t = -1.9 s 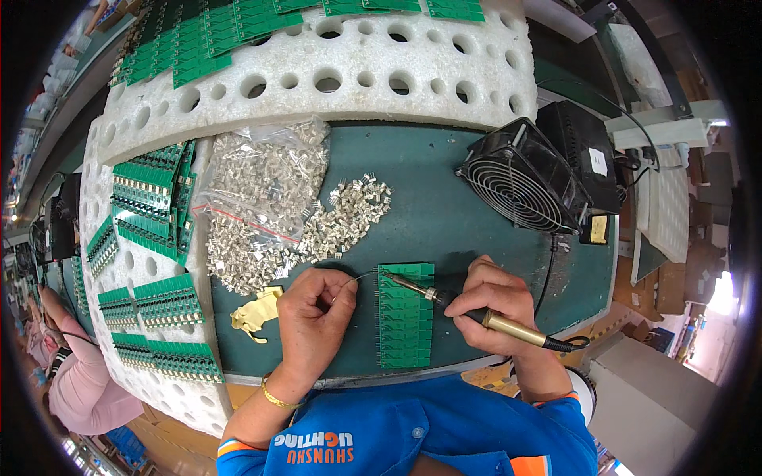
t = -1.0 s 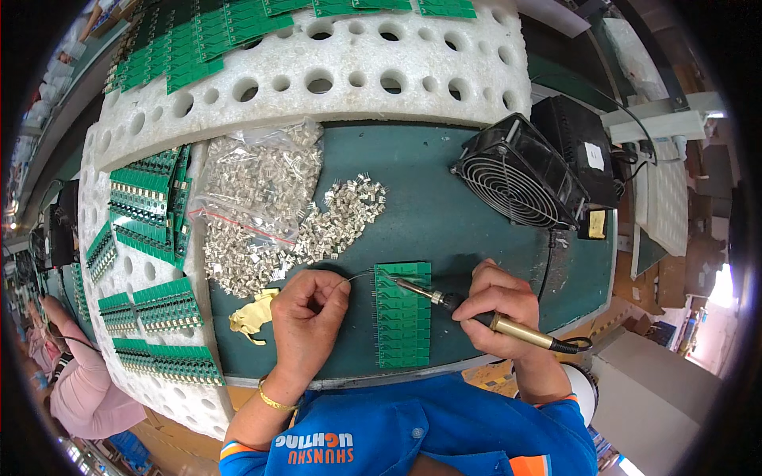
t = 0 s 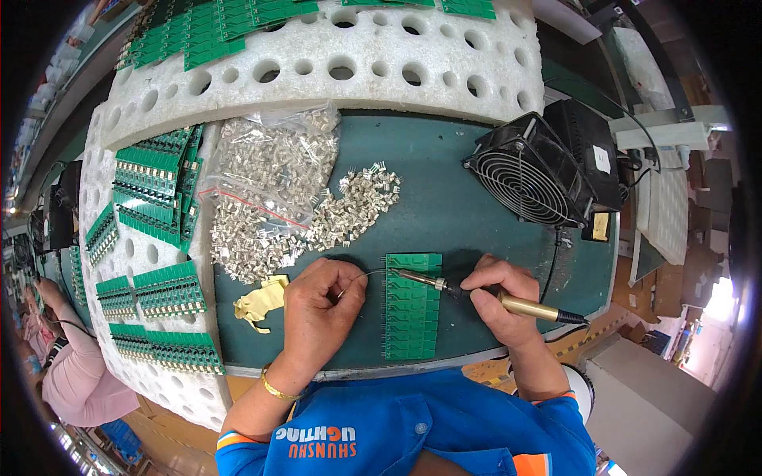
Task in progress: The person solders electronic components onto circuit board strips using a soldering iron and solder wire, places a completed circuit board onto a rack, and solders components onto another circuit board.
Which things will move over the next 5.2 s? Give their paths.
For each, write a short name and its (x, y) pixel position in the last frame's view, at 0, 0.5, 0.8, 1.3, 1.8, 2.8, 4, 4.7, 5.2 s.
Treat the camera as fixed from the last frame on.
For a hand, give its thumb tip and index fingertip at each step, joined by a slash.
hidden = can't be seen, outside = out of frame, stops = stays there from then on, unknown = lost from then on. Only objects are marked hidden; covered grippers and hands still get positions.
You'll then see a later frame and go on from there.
soldering iron with gold handle: (499, 299) (498, 294) (500, 288) (505, 296) (494, 326) (486, 323) (492, 335) (495, 312) (499, 300)
right hand: (466, 295)/(468, 285) (467, 291)/(467, 280) (468, 284)/(469, 276) (473, 292)/(476, 285) (463, 325)/(468, 314) (456, 321)/(457, 314) (463, 332)/(465, 326) (463, 309)/(469, 298) (468, 296)/(470, 288)

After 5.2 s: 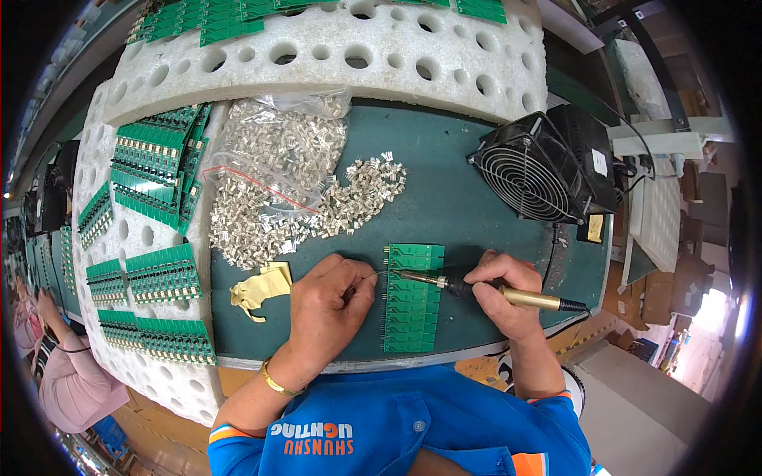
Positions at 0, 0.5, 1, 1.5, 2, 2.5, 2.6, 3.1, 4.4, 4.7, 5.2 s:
soldering iron with gold handle: (499, 293) (499, 293) (499, 293) (500, 320) (490, 323) (488, 322) (488, 322) (497, 326) (495, 304) stops
right hand: (469, 289)/(471, 281) (468, 287)/(472, 280) (468, 287)/(472, 281) (471, 317)/(475, 307) (458, 321)/(462, 313) (457, 319)/(462, 312) (458, 319)/(462, 313) (466, 324)/(471, 315) (464, 298)/(468, 290) stops

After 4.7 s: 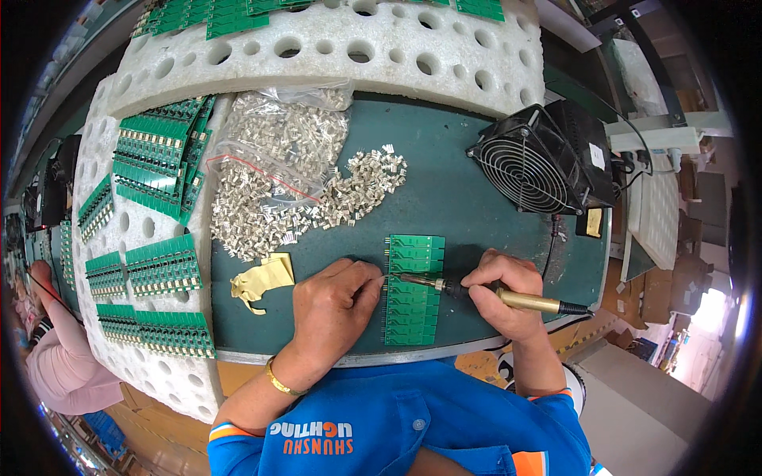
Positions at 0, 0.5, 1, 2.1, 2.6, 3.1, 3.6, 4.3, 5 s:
soldering iron with gold handle: (497, 295) (496, 299) (508, 307) (496, 295) (507, 316) (488, 325) (487, 323) (498, 331) (495, 308)
thin solder wire: (382, 276) (385, 277) (366, 276) (382, 276) (370, 281) (380, 280) (382, 280) (357, 275) (376, 287)
left hand: (376, 281)/(375, 277) (378, 280)/(377, 277) (363, 278)/(362, 277) (374, 279)/(373, 278) (363, 286)/(358, 285) (372, 284)/(369, 281) (373, 283)/(371, 279) (354, 284)/(345, 283) (367, 291)/(367, 287)
right hand: (467, 289)/(470, 284) (464, 294)/(470, 286) (481, 297)/(483, 292) (466, 287)/(469, 283) (478, 307)/(484, 300) (458, 323)/(463, 315) (458, 320)/(462, 314) (470, 329)/(475, 320) (467, 302)/(471, 295)

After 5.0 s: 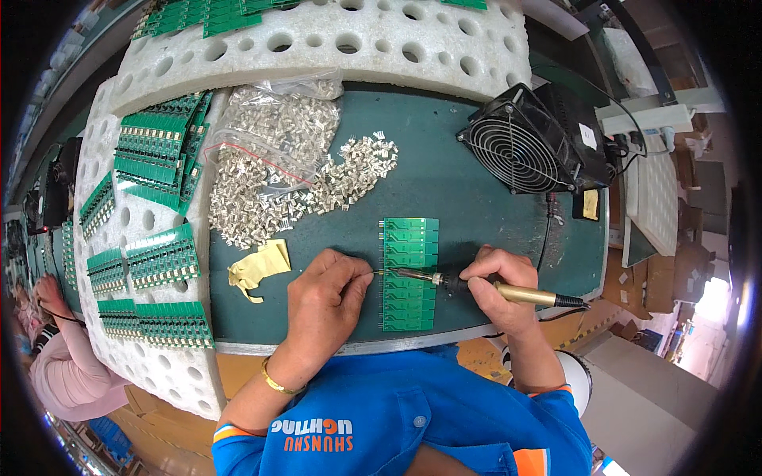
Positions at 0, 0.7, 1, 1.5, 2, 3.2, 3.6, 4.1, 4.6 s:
soldering iron with gold handle: (493, 289) (493, 285) (493, 289) (492, 291) (496, 293) (506, 296) (493, 315) (487, 317) (486, 315)
right hand: (464, 283)/(468, 277) (464, 279)/(466, 275) (463, 281)/(467, 278) (461, 284)/(467, 279) (467, 285)/(472, 280) (477, 289)/(484, 283) (464, 311)/(470, 303) (456, 315)/(460, 306) (454, 313)/(460, 305)

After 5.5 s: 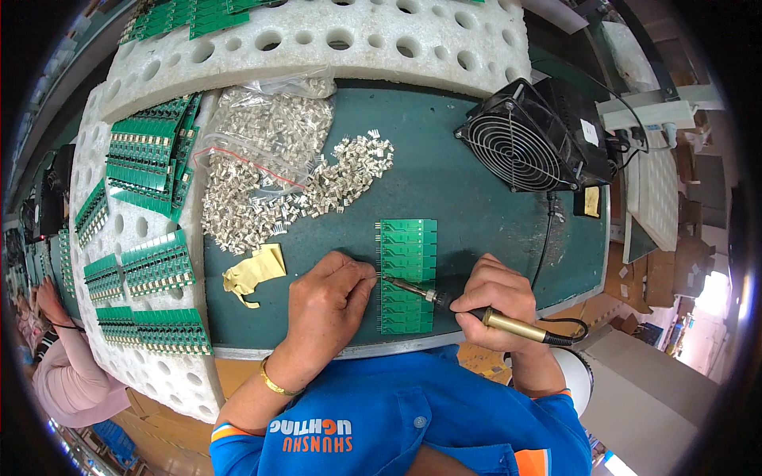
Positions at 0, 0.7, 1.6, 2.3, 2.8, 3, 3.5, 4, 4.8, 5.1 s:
soldering iron with gold handle: (486, 315) (506, 319) (491, 303) (493, 303) (492, 304) (493, 304) (500, 311) (489, 326) stops
thin solder wire: (376, 277) (348, 272) (372, 284) (375, 284) (375, 284) (376, 284) (371, 286) (375, 287) stops
left hand: (368, 281)/(369, 274) (347, 279)/(337, 279) (363, 289)/(362, 287) (367, 289)/(366, 287) (367, 289)/(366, 288) (368, 288)/(366, 288) (364, 289)/(360, 290) (366, 290)/(362, 290) stops
right hand: (456, 312)/(460, 306) (476, 320)/(483, 311) (462, 295)/(466, 292) (464, 294)/(466, 290) (464, 296)/(467, 293) (462, 296)/(468, 292) (474, 304)/(480, 299) (460, 322)/(466, 317) stops

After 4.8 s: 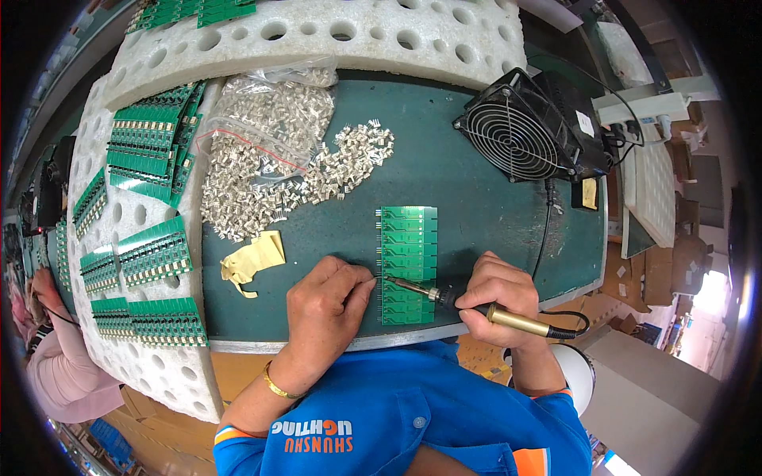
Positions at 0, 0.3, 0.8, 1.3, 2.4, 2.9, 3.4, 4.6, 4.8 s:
soldering iron with gold handle: (488, 312) (488, 311) (496, 310) (488, 296) (491, 287) (491, 287) (489, 289) (489, 296) (498, 297)
thin solder wire: (376, 277) (377, 278) (371, 274) (355, 275) (369, 283) (372, 284) (373, 284) (377, 284) (369, 284)
left hand: (367, 282)/(366, 278) (367, 282)/(367, 278) (365, 279)/(361, 278) (354, 280)/(346, 281) (361, 287)/(359, 285) stops
right hand: (458, 311)/(464, 303) (459, 309)/(464, 303) (468, 310)/(474, 302) (490, 332)/(466, 292) (459, 271)/(469, 280) (456, 271)/(468, 280) (453, 277)/(465, 281) (452, 284)/(467, 289) (464, 285)/(476, 288)

